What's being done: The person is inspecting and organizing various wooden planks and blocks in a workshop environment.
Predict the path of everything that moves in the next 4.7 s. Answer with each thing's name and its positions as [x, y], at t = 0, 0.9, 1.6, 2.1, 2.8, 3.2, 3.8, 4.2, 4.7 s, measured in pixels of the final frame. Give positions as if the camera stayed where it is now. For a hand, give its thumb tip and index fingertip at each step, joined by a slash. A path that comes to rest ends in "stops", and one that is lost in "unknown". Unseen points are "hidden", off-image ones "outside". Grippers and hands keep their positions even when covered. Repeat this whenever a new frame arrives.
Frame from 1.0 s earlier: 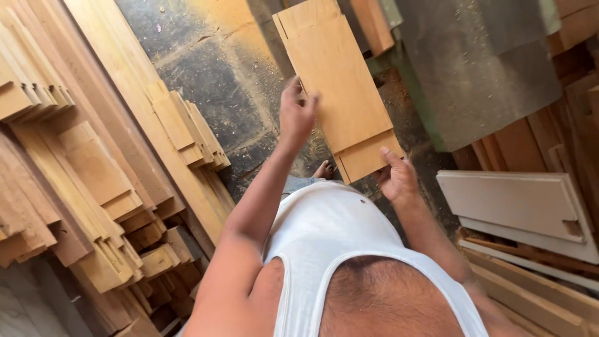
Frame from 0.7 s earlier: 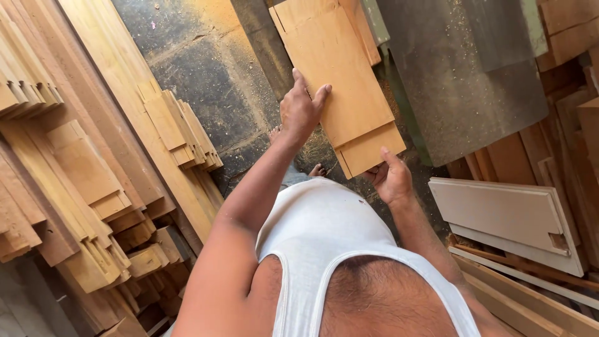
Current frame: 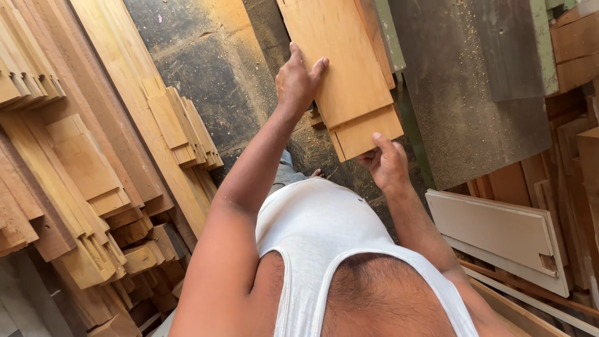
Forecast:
light wooden board with tenon ends: [337, 61] [365, 93] [351, 106] [340, 55] [331, 35] [353, 106] [244, 181] [137, 222] [138, 178]
left hand: [323, 61]/[289, 44] [349, 103]/[330, 73] [338, 108]/[309, 92] [330, 60]/[298, 49] [318, 36]/[294, 33] [320, 89]/[332, 92] [218, 205]/[223, 198] [247, 306]/[249, 310] [216, 285]/[222, 286]
right hand: [378, 136]/[367, 139] [389, 184]/[381, 184] [393, 175]/[382, 169] [380, 136]/[368, 138] [371, 117]/[362, 120] [384, 198]/[386, 185] [282, 186]/[280, 183] [185, 231]/[187, 228] [160, 206]/[162, 205]

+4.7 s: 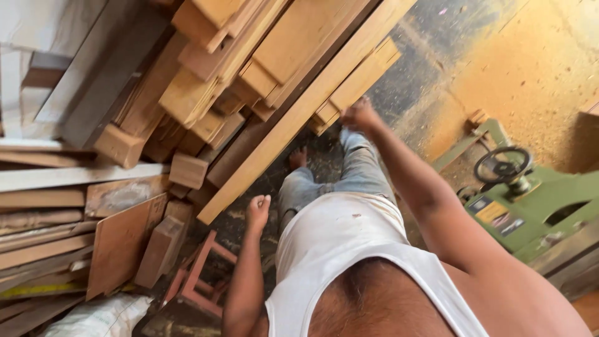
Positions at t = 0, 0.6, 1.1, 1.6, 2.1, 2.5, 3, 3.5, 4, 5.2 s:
light wooden board with tenon ends: hidden outside [399, 117] [422, 316] outside outside [538, 333] outside outside [538, 326]
left hand: [269, 196]/[265, 197] [277, 209]/[275, 211] [348, 120]/[352, 120] [415, 314]/[418, 283] outside/[476, 314] [511, 335]/[504, 295] [531, 316]/[523, 277] [512, 333]/[510, 299] outside [522, 309]/[528, 275]
right hand: [339, 111]/[335, 110] outside [391, 206]/[398, 206] outside outside outside outside outside outside outside

